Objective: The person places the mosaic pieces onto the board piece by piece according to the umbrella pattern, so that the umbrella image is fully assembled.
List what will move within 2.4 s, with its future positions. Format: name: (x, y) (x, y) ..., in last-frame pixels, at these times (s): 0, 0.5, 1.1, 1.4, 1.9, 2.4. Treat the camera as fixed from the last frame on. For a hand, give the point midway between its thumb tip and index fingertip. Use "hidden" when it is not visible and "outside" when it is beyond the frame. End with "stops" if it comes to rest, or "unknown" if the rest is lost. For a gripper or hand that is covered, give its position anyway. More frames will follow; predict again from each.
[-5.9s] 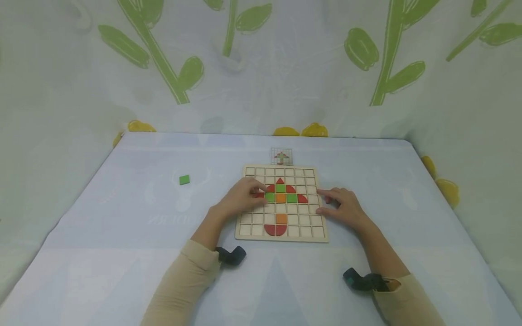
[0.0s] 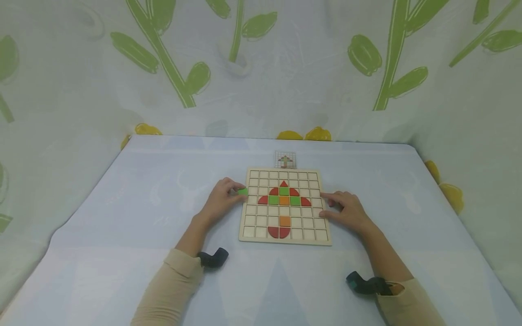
green square mosaic tile: (243, 192) (256, 195) (271, 199) (279, 203) (285, 208) (285, 209)
left hand: (245, 194) (258, 196) (273, 202) (280, 205) (287, 211) (287, 212)

